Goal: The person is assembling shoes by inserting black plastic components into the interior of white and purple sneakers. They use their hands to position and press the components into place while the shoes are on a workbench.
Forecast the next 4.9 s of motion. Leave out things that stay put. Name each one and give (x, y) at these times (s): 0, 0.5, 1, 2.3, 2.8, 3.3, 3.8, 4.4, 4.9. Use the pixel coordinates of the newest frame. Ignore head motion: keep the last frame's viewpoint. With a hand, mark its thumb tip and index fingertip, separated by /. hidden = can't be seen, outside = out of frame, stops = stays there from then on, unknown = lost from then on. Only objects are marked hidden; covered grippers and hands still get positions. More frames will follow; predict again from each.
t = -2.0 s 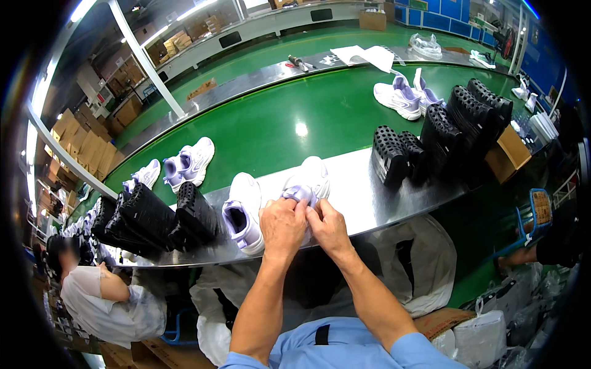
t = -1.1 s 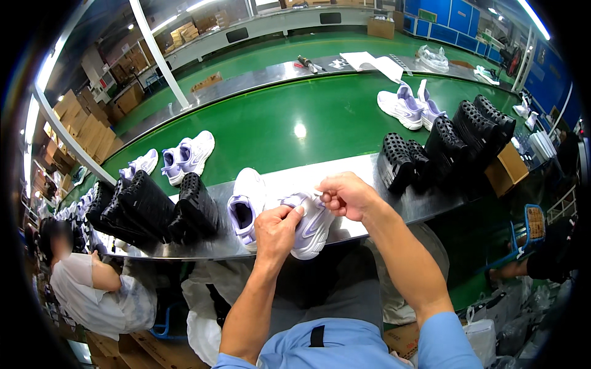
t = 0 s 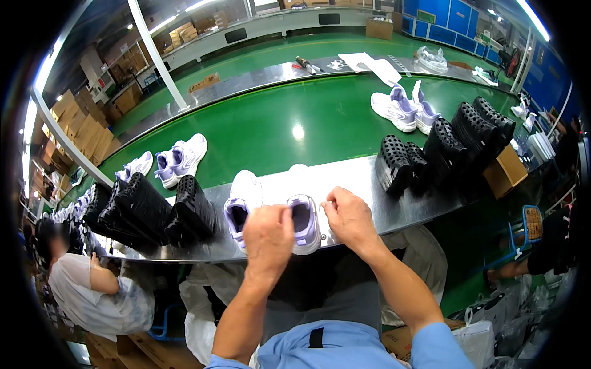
white and purple sneaker: (302, 210) (298, 207) (284, 207) (262, 134) stops
white and purple sneaker: (242, 206) (242, 206) (252, 207) (238, 141) stops
white and purple sneaker: (394, 109) (394, 109) (394, 109) (394, 109) (386, 117) (327, 116) (279, 190) stops
white and purple sneaker: (425, 112) (425, 112) (425, 112) (425, 112) (409, 119) (350, 122) (307, 188) (320, 180) (320, 180)
black perforated plastic insert: hidden hidden hidden hidden hidden hidden hidden (422, 159) (422, 205)
left hand: (292, 212)/(283, 212) (293, 217)/(282, 215) (266, 238)/(249, 218) (249, 235)/(248, 239) (252, 241)/(253, 242) (257, 233)/(256, 237) (299, 223)/(289, 212) (323, 225)/(319, 221) (361, 250)/(357, 217)
right hand: (323, 204)/(329, 200) (299, 203)/(306, 200) (289, 235)/(303, 192) (309, 103)/(317, 95) (393, 113)/(401, 113) (337, 112)/(344, 116) (321, 184)/(328, 180) (421, 166)/(434, 168) (434, 232)/(448, 217)

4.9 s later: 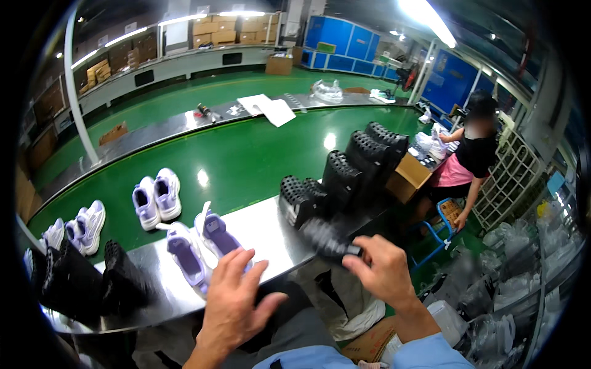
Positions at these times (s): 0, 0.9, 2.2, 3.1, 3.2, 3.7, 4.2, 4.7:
white and purple sneaker: (187, 258) (187, 258) (187, 258) (187, 258) (187, 258) (187, 258) (187, 258) (203, 246)
white and purple sneaker: (220, 238) (231, 253) (249, 240) (223, 243) stops
black perforated plastic insert: (328, 240) (262, 247) (249, 231) hidden hidden hidden hidden hidden
black perforated plastic insert: hidden hidden hidden (111, 283) (111, 284) (199, 296) (216, 310) (231, 264)
left hand: (279, 295)/(265, 266) (222, 225)/(209, 210) (246, 239)/(227, 232) (120, 291)/(105, 292) (117, 291)/(105, 293) (230, 340)/(199, 330) (190, 281)/(192, 278) (194, 237)/(180, 231)
right hand: (347, 261)/(357, 244) (281, 237)/(299, 246) (262, 233)/(269, 226) (255, 253)/(262, 248) (253, 255)/(259, 251) (209, 321)/(196, 305) (231, 330)/(231, 293) (236, 272)/(260, 262)

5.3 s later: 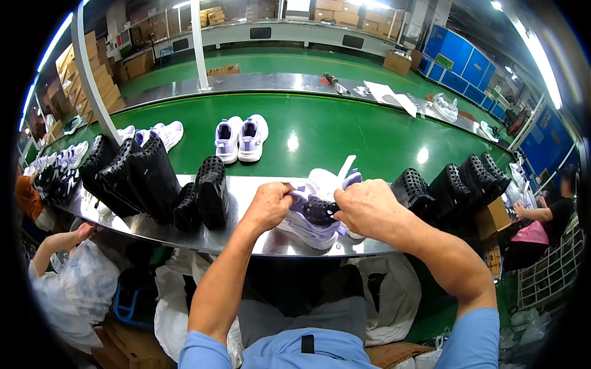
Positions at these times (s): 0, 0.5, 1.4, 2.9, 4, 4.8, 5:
white and purple sneaker: (303, 220) (307, 222) (303, 204) (298, 210) (288, 264) (277, 268) (272, 209)
black perforated plastic insert: (319, 211) (311, 217) (305, 200) hidden hidden hidden hidden
left hand: (292, 198)/(295, 194) (305, 201)/(306, 189) (294, 216)/(279, 189) (305, 210)/(306, 203) (255, 277)/(277, 243) (261, 272)/(256, 228) (263, 239)/(250, 225)
right hand: (339, 220)/(351, 206) (318, 229)/(323, 220) (305, 208)/(323, 193) (319, 169)/(319, 164) (300, 283)/(302, 277) (293, 260)/(301, 255) (291, 233)/(298, 217)

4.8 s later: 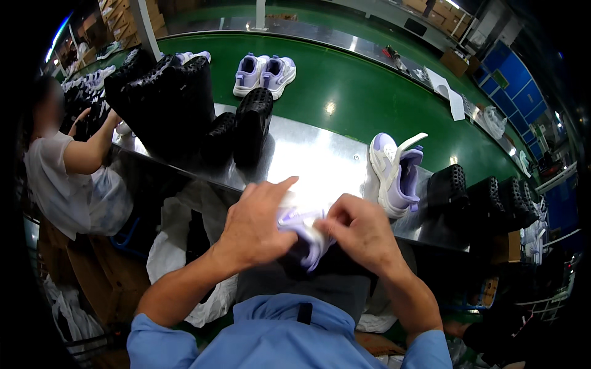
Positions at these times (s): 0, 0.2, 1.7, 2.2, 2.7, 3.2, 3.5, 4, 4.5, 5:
white and purple sneaker: (303, 226) (311, 160) (327, 159) stops
white and purple sneaker: (395, 175) (395, 175) (381, 183) (388, 184) (383, 182) (375, 180) (373, 178) (376, 175) (370, 175) (366, 190)
left hand: (285, 227)/(293, 175) (296, 190)/(282, 172) (372, 169)/(364, 166) (382, 173)/(388, 164) (391, 170)/(394, 165) (377, 179)/(382, 176) (365, 170)/(365, 165) (369, 179)/(353, 180) (368, 183)/(350, 184) (364, 180)/(349, 186)
right hand: (326, 221)/(335, 218) (332, 191)/(344, 175) (396, 176)/(396, 162) (392, 182)/(400, 165) (382, 182)/(392, 181) (377, 183)/(387, 179) (377, 184)/(386, 180) (356, 191)/(368, 188) (375, 186)/(370, 184) (390, 153)/(396, 164)

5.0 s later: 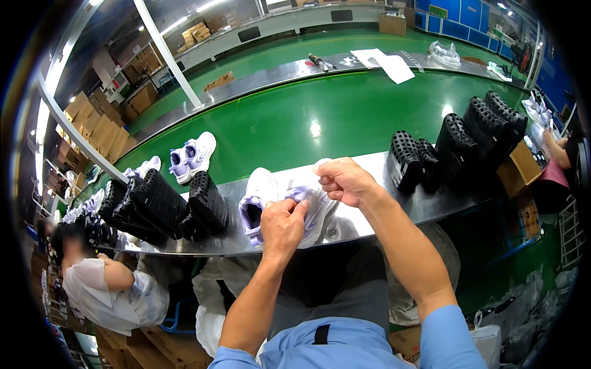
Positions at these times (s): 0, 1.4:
left hand: (306, 203)/(298, 214) (297, 221)/(289, 218)
right hand: (315, 167)/(326, 173) (330, 206)/(335, 205)

